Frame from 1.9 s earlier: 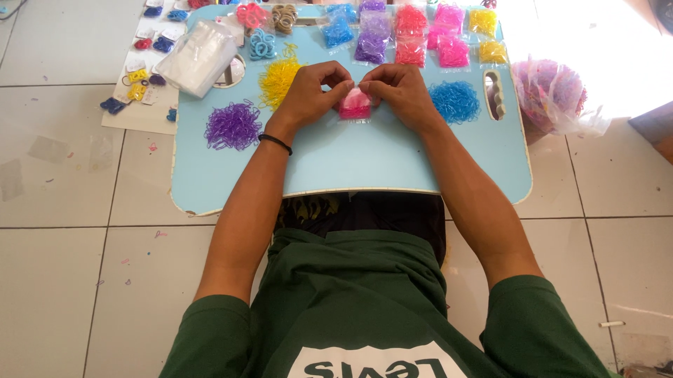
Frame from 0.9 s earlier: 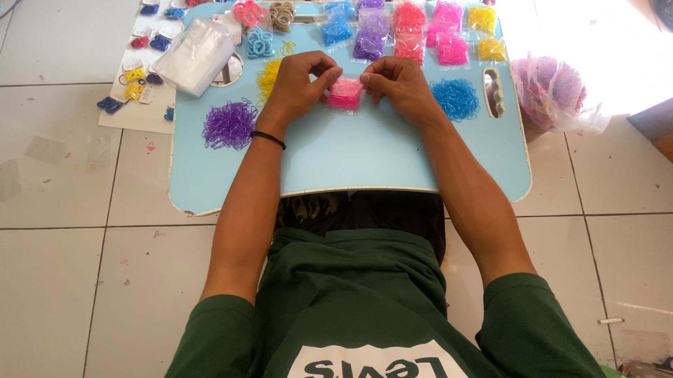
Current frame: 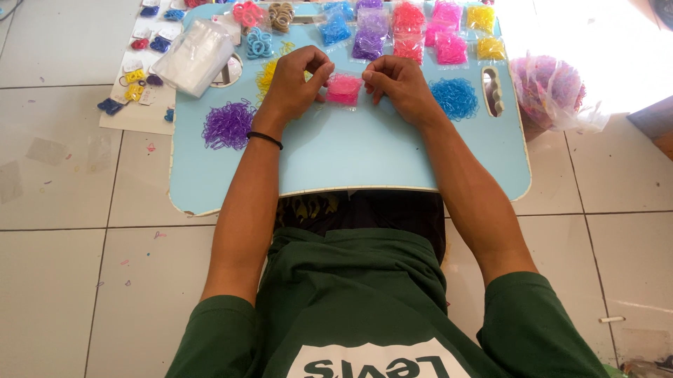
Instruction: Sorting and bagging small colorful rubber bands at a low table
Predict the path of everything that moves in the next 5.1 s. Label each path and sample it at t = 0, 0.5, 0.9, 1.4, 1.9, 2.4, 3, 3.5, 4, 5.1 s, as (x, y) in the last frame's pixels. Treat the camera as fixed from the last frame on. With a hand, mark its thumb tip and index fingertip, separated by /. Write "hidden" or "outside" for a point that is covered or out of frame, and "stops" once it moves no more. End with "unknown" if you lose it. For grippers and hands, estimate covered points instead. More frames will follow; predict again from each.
small bag of pink rubber bands: (344, 89) (344, 100) (347, 103) (347, 102) (350, 94) (364, 76) (357, 69) outside stops
left hand: (332, 65)/(328, 74) (344, 79)/(343, 81) (348, 83)/(347, 85) (348, 81)/(346, 84) (342, 73)/(337, 77) (329, 54)/(322, 58) (350, 68)/(352, 53) (342, 65)/(340, 45) (339, 63)/(338, 44) (257, 266)/(267, 309)
right hand: (363, 73)/(365, 81) (361, 82)/(362, 84) (356, 85)/(357, 90) (356, 83)/(358, 89) (361, 75)/(364, 79) (373, 59)/(377, 65) (361, 70)/(370, 38) outside (458, 4)/outside (452, 240)/(456, 289)

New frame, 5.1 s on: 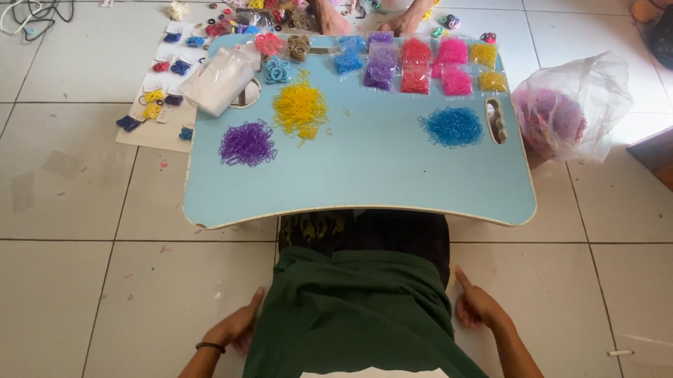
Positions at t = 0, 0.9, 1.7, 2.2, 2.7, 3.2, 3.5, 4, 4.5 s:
left hand: (262, 286)/(270, 331) (261, 291)/(262, 319) (279, 208)/(261, 239) (354, 153)/(354, 147) (352, 152)/(355, 147) (353, 155)/(356, 151) stops
right hand: (457, 266)/(462, 316) (438, 305)/(449, 272) (465, 235)/(494, 271) (359, 156)/(360, 124) (360, 162)/(359, 135) (362, 160)/(359, 138) stops

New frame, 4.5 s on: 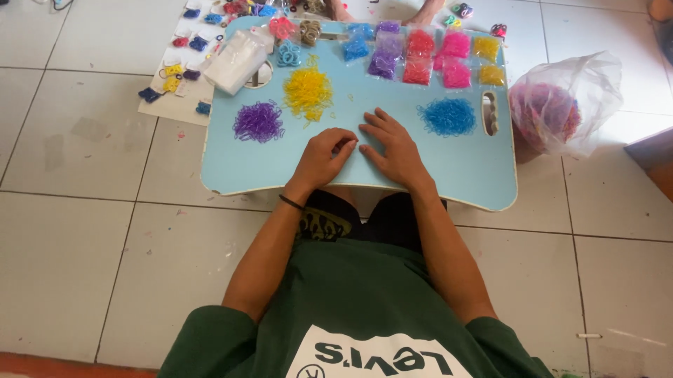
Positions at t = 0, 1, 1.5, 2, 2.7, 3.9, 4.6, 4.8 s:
small clear plastic bag: hidden hidden (221, 63) (319, 100) (367, 146) (368, 138) (361, 147) (361, 147)
left hand: (353, 142)/(356, 138) (228, 64)/(229, 60) (218, 46)/(222, 43) (322, 108)/(317, 84) (358, 139)/(357, 146) (356, 132)/(355, 119) (366, 68)/(356, 58) (361, 71)/(357, 53)
right hand: (361, 146)/(360, 126) (362, 147)/(360, 126) (362, 147)/(361, 126) (364, 144)/(364, 126) (382, 132)/(377, 135) stops

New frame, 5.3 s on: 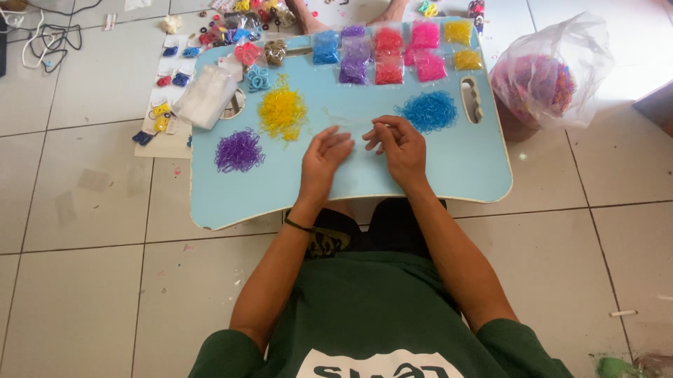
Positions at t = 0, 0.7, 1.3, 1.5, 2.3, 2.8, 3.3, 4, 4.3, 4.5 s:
small clear plastic bag: (347, 119) (350, 147) (344, 144) (342, 147) (344, 140) (346, 131) (349, 139) (346, 144) stops
left hand: (349, 144)/(336, 127) (362, 158)/(333, 140) (313, 329)/(318, 327) (203, 367)/(216, 355) (385, 295)/(399, 288) (346, 137)/(346, 134) (338, 138)/(340, 136) (336, 141)/(336, 137) stops
right hand: (379, 127)/(373, 122) (353, 156)/(355, 148) (355, 160)/(354, 155) (352, 160)/(352, 157) (351, 155)/(353, 151) (354, 148)/(358, 131) (362, 138)/(363, 138) (354, 151)/(352, 150) stops

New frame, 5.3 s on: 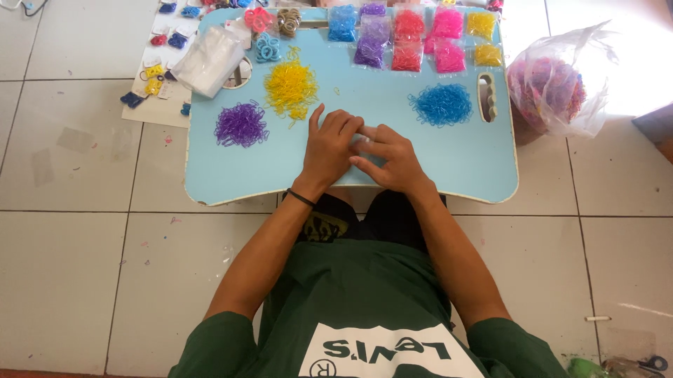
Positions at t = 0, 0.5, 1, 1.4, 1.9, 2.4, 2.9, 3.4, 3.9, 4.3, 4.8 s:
small clear plastic bag: (361, 134) (365, 141) (367, 147) (364, 144) (360, 141) (361, 132) (363, 131) (364, 134) (360, 135) (366, 123) (364, 120)
pinch of blue rubber bands: hidden hidden hidden hidden hidden hidden (441, 97) (368, 128) (360, 135) (369, 125) (365, 124)
left hand: (363, 135)/(362, 123) (366, 136)/(362, 130) (370, 145)/(366, 140) (373, 148)/(371, 140) (367, 145)/(364, 132) (366, 141)/(357, 127) (366, 142)/(358, 124) (368, 144)/(360, 127) (369, 146)/(361, 125) (342, 117)/(353, 118) (345, 118)/(339, 115)
right hand: (348, 155)/(349, 145) (340, 170)/(349, 159) (338, 179)/(352, 163) (335, 179)/(350, 161) (358, 152)/(357, 147) (430, 102)/(439, 93) (447, 89)/(445, 90) (374, 123)/(375, 123) (364, 135)/(360, 137) (395, 115)/(387, 117) (393, 119)/(386, 120)

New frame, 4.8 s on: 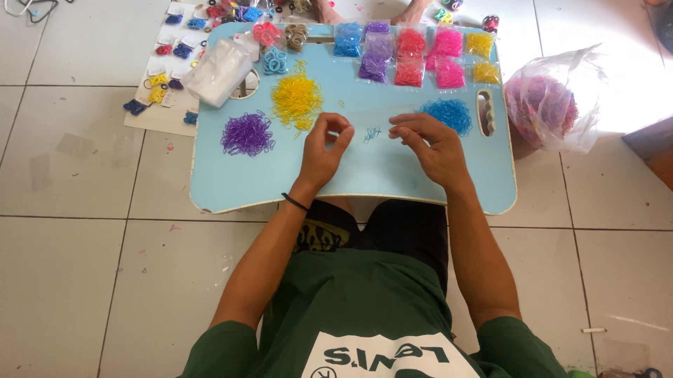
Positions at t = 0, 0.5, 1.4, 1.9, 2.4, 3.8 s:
small clear plastic bag: (370, 130) (366, 150) (369, 140) stops
left hand: (352, 128)/(345, 125) (373, 158)/(367, 136) (368, 149)/(363, 135) (372, 156)/(368, 138) stops
right hand: (399, 130)/(391, 131) (363, 159)/(363, 146) (414, 176)/(415, 173) (389, 135)/(383, 127) (432, 123)/(433, 118) (379, 131)/(379, 131)

